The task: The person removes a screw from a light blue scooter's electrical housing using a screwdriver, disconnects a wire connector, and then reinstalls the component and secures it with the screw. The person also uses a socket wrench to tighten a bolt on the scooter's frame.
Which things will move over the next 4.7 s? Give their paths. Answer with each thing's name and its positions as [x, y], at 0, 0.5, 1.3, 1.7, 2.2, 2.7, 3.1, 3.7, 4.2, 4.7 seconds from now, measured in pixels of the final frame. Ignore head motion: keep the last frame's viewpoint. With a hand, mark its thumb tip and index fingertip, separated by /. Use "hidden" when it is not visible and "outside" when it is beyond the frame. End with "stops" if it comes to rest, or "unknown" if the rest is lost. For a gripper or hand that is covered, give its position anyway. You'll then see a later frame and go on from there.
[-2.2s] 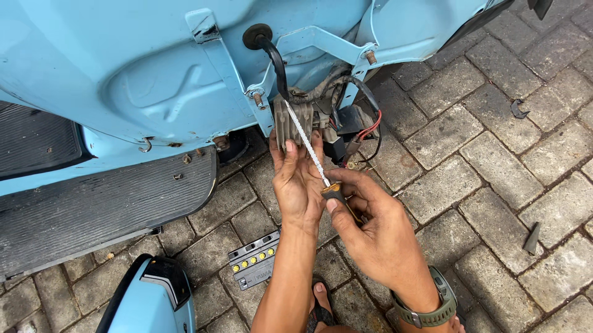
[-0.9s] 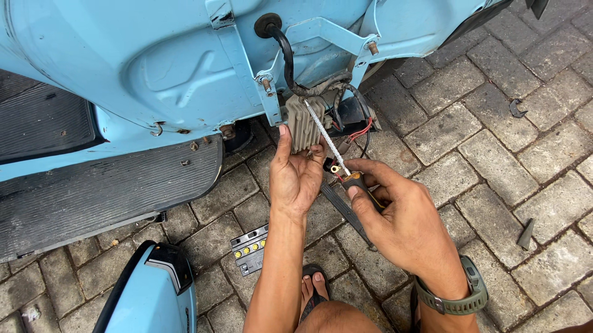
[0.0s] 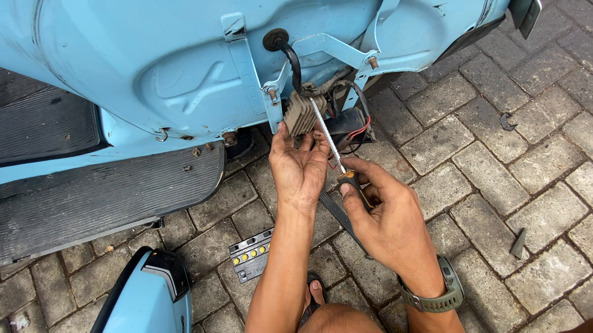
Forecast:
gray and orange screwdriver: [347, 176] [347, 165] [346, 159] [348, 159] [343, 158] [337, 159] [339, 152] [341, 156] stops
finned metal voltage regulator: [302, 113] [304, 99] [300, 96] [301, 96] [303, 95] [302, 94] [301, 93] [306, 87] stops
left hand: [285, 126]/[292, 119] [288, 118]/[297, 111] [288, 117]/[294, 106] [289, 117]/[295, 107] [290, 115]/[298, 105] [287, 116]/[301, 111] [288, 115]/[307, 112] [299, 116]/[317, 121] [319, 116]/[328, 115] [331, 111]/[348, 113]
right hand: [345, 189]/[340, 162] [347, 177]/[344, 151] [347, 170]/[344, 147] [348, 171]/[344, 147] [341, 174]/[343, 145] [342, 165]/[330, 142] [334, 156]/[325, 150] [341, 159]/[329, 149] [343, 192]/[362, 163] [366, 184]/[344, 175]

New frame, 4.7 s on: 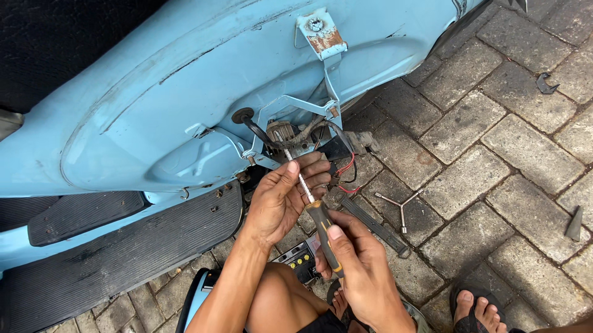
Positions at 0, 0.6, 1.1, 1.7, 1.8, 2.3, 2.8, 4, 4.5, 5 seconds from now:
gray and orange screwdriver: [314, 205] [311, 210] [306, 217] [312, 218] [312, 219] [319, 224] [314, 220] [308, 232] [308, 193] [305, 190]
left hand: [297, 166]/[319, 156] [301, 172]/[308, 171] [296, 181]/[306, 172] [299, 184]/[323, 175] [300, 184]/[315, 176] [316, 203]/[321, 188] [314, 196]/[308, 210] [251, 181]/[239, 172] [261, 167]/[254, 143] [258, 175]/[252, 143]
right hand: [333, 231]/[319, 219] [312, 249]/[330, 225] [332, 237]/[313, 231] [334, 240]/[327, 222] [339, 236]/[326, 220] [319, 250]/[334, 221] [337, 229]/[307, 242] [305, 242]/[320, 207] [309, 230]/[319, 202] [316, 223]/[314, 204]

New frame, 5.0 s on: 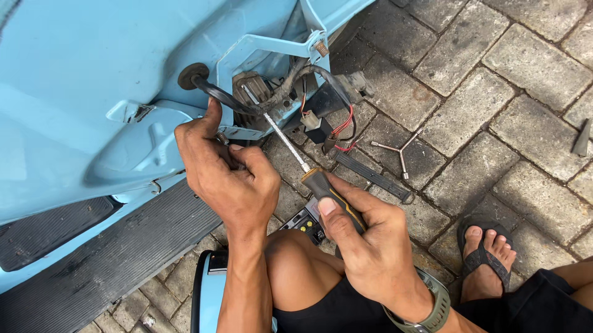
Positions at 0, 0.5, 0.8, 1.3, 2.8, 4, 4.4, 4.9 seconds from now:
gray and orange screwdriver: [311, 174] outside [382, 245] [400, 248] stops
black battery tray: [332, 98] [332, 98] [332, 98] [332, 98] [319, 103] [310, 108] [305, 124] [305, 126]
Y-shaped socket wrench: [400, 151] [400, 151] [400, 151] [400, 151] [400, 151] [404, 154] [400, 146] [392, 159]
left hand: [237, 152]/[219, 108] [242, 192]/[225, 143] [255, 193]/[261, 171] [283, 189]/[287, 172] [293, 126]/[285, 127] [285, 135]/[279, 136] [268, 147]/[257, 147] [265, 152]/[262, 154]
right hand: [326, 204]/[317, 176] [356, 251]/[355, 228] [370, 227]/[374, 215] [372, 193]/[371, 186] [334, 97]/[338, 101] [402, 160]/[408, 152] [400, 154]/[405, 139] [403, 155]/[379, 167]

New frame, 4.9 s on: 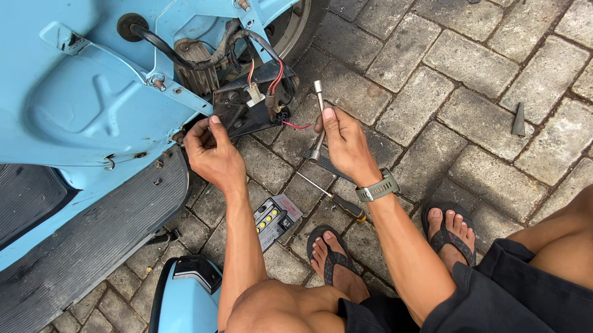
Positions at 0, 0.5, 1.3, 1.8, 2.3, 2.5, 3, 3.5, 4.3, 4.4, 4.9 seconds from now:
Y-shaped socket wrench: [324, 120] [321, 108] [304, 95] [291, 100] [305, 101] [303, 95] [300, 98] [308, 93] stops
left hand: [210, 120]/[207, 123] [204, 110]/[199, 111] [206, 95]/[200, 97] [203, 95]/[199, 97] [202, 92]/[197, 95] [201, 92]/[196, 94] [206, 94]/[200, 98] [207, 91]/[201, 87] [207, 96]/[205, 90] [208, 97]/[206, 90] [208, 101]/[205, 95]
right hand: [329, 109]/[313, 128] [319, 108]/[304, 106] [300, 84]/[277, 95] [301, 111]/[294, 80] [312, 91]/[302, 88] [297, 101]/[322, 87] [304, 102]/[299, 89] [301, 102]/[307, 86] [309, 110]/[297, 89] [304, 109]/[294, 95] [308, 96]/[298, 97]

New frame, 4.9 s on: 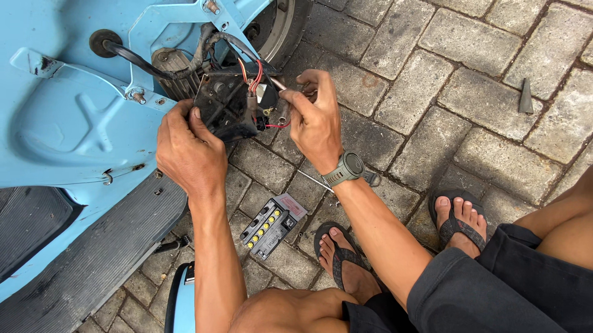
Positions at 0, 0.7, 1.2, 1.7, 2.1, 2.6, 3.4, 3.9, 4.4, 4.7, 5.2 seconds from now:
Y-shaped socket wrench: [290, 93] [291, 92] [294, 86] [297, 85] [291, 87] [302, 84] [294, 90] [297, 86] [290, 95] [293, 87] [296, 83]
left hand: [190, 109]/[187, 104] [193, 115]/[193, 110] [197, 122]/[195, 115] [197, 118]/[196, 113] [200, 118]/[199, 115] [198, 119]/[198, 115] [206, 122]/[204, 115] [205, 121]/[202, 115] [205, 122]/[203, 117] [207, 125]/[204, 117] [203, 122]/[203, 114]
right hand: [294, 94]/[283, 96] [285, 100]/[285, 82] [292, 87]/[287, 81] [299, 94]/[293, 77] [299, 91]/[283, 87] [301, 100]/[294, 80] [297, 88]/[290, 97] [295, 94]/[292, 74] [293, 99]/[280, 105] [302, 93]/[299, 72] [301, 85]/[296, 76]

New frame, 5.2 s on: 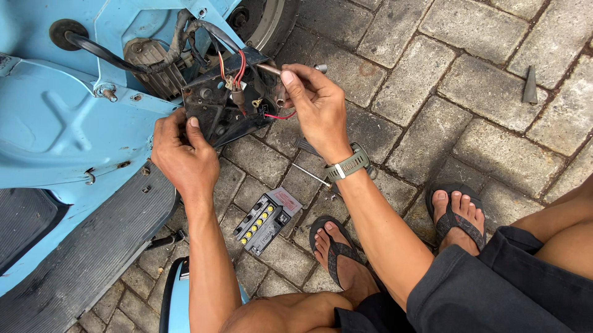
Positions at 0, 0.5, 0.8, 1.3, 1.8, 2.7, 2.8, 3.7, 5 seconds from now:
Y-shaped socket wrench: [285, 76] [278, 87] [280, 87] [283, 77] [285, 78] [286, 74] [284, 74] [281, 72] [279, 83]
right hand: [291, 79]/[286, 68] [280, 88]/[267, 99] [288, 89]/[276, 66] [287, 85]/[317, 63] [279, 84]/[292, 61] [274, 77]/[284, 75] [274, 83]/[281, 80] [283, 80]/[275, 64] [276, 95]/[273, 77]

